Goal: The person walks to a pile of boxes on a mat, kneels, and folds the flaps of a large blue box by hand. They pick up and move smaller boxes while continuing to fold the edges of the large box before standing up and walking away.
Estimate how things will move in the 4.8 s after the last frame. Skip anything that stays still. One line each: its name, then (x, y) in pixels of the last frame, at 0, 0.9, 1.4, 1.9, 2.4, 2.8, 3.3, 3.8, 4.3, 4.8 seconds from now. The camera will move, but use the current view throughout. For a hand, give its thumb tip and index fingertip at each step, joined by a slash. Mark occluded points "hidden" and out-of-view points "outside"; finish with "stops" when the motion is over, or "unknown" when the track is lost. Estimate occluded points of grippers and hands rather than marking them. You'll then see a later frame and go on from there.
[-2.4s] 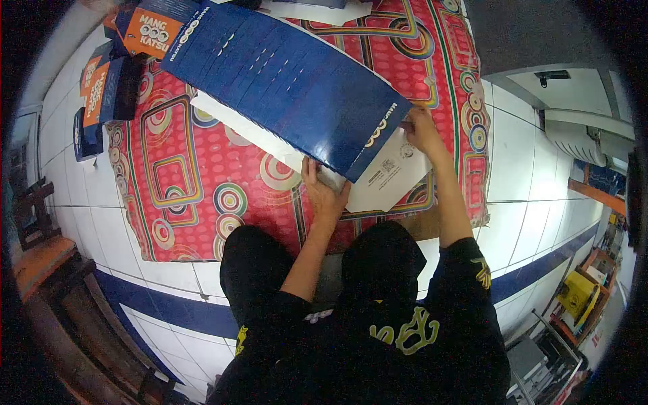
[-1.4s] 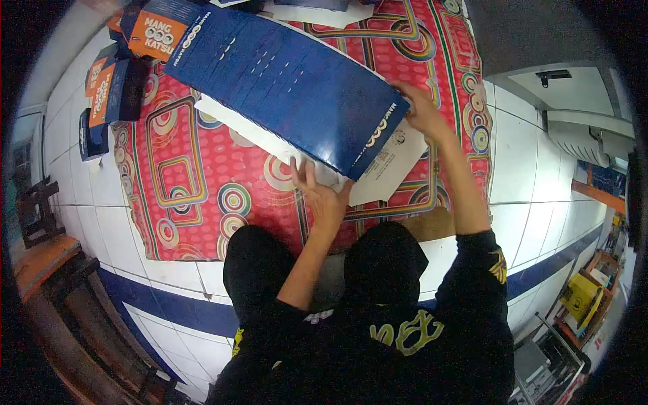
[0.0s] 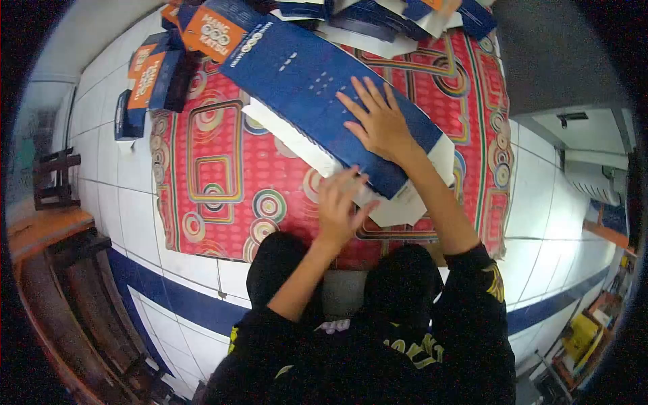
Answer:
long stack of nested blue boxes: (329, 103) (325, 97) (334, 101) (334, 101) (345, 108) stops
blue and orange Mang Katsu box: (221, 27) (192, 16) (383, 171) (419, 202) (460, 200) (426, 182) (419, 178) (422, 170) stops
left hand: (369, 196)/(362, 173) (174, 29)/(172, 27) (404, 249)/(430, 223) (439, 272)/(453, 253) (388, 201)/(395, 168) (380, 203)/(387, 180) (378, 201)/(382, 180) (376, 202)/(379, 193) stops
right hand: (347, 122)/(342, 89) (324, 114)/(330, 78) (470, 188)/(481, 154) (448, 182)/(450, 164) (474, 163)/(471, 151) (441, 146)/(441, 138) (442, 169)/(450, 150) (394, 210)/(391, 198) stops

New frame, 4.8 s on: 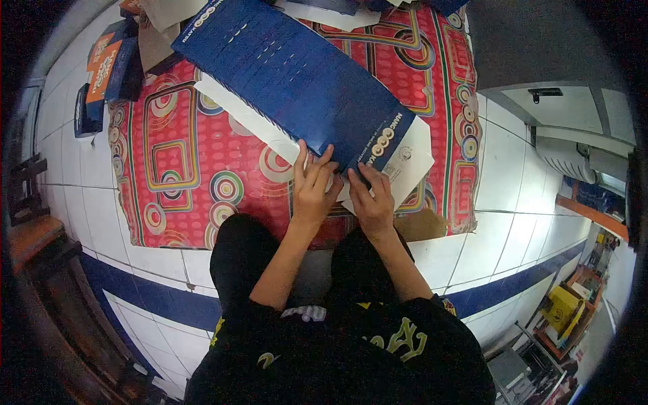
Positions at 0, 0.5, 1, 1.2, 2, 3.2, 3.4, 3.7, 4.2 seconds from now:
left hand: (334, 177)/(335, 164) (337, 175)/(336, 168) (336, 175)/(335, 167) (336, 175)/(334, 167) (336, 170)/(315, 157) (354, 179)/(330, 162) (353, 179)/(347, 157) (346, 175)/(349, 158) (340, 173)/(320, 153)
right hand: (354, 184)/(351, 170) (351, 182)/(352, 167) (349, 179)/(351, 171) (354, 178)/(359, 170) (344, 185)/(345, 176) (406, 122)/(394, 96) (412, 110)/(392, 87) (406, 107)/(389, 92) (399, 117)/(394, 89)

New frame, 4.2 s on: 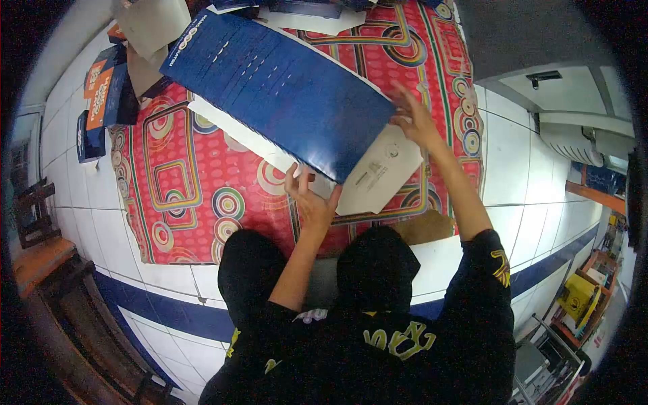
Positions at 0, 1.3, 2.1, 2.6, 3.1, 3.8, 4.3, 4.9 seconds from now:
long stack of nested blue boxes: (283, 93) (273, 114) (284, 104) (288, 97) (268, 89) (268, 89) (265, 99) (270, 111)
blue and orange Mang Katsu box: hidden hidden hidden outside (329, 166) (464, 256) (384, 177) (374, 162)
left hand: (336, 182)/(312, 164) (279, 156)/(280, 155) (259, 145)/(260, 149) (273, 159)/(275, 161) (209, 138)/(252, 134) (424, 282)/(411, 238) (344, 192)/(343, 154) (331, 188)/(330, 162)
right hand: (393, 118)/(384, 91) (383, 58)/(369, 63) outside outside (436, 162)/(427, 154) (509, 231)/(517, 198) (408, 142)/(401, 131) (399, 127)/(394, 111)

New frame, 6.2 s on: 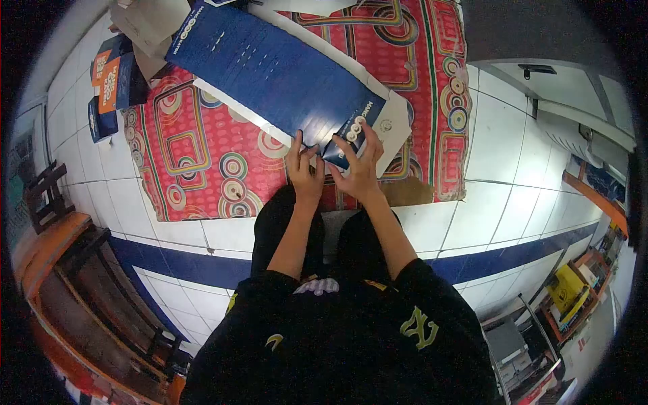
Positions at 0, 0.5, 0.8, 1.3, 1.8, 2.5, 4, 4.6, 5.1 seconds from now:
long stack of nested blue boxes: (273, 81) (270, 81) (273, 77) (272, 79) (273, 79) (276, 76) (278, 95) stops
right hand: (333, 162)/(337, 138) (334, 162)/(345, 141) (334, 152)/(346, 136) (334, 159)/(341, 147) (335, 159)/(341, 145) (328, 158)/(328, 152) (338, 169)/(339, 162) (344, 155)/(343, 140) (369, 105)/(362, 86)

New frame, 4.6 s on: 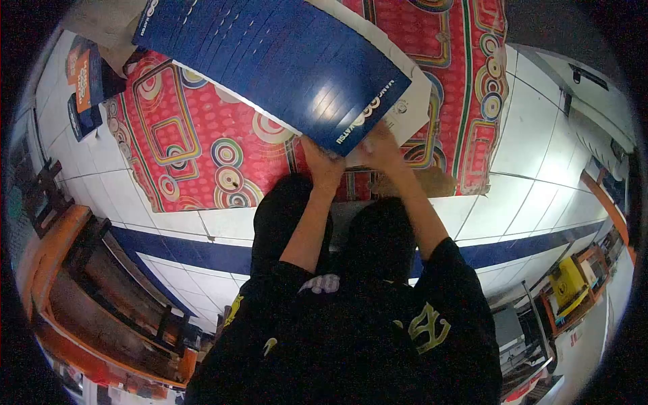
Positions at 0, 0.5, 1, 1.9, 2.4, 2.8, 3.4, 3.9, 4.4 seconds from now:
long stack of nested blue boxes: (275, 59) (276, 62) (277, 54) (260, 49) (253, 38) (253, 38) (253, 38) (253, 38) hidden
left hand: (336, 146)/(313, 124) (330, 146)/(313, 125) (342, 151)/(323, 130) (341, 166)/(316, 136) (164, 35)/(136, 29) (192, 0)/outside (262, 328)/(250, 311) outside outside
right hand: (358, 141)/(358, 123) (391, 81)/(383, 58) (413, 76)/(378, 54) (352, 41)/(318, 16) (230, 61)/(217, 21) (224, 57)/(214, 18) outside outside (163, 391)/(164, 384)

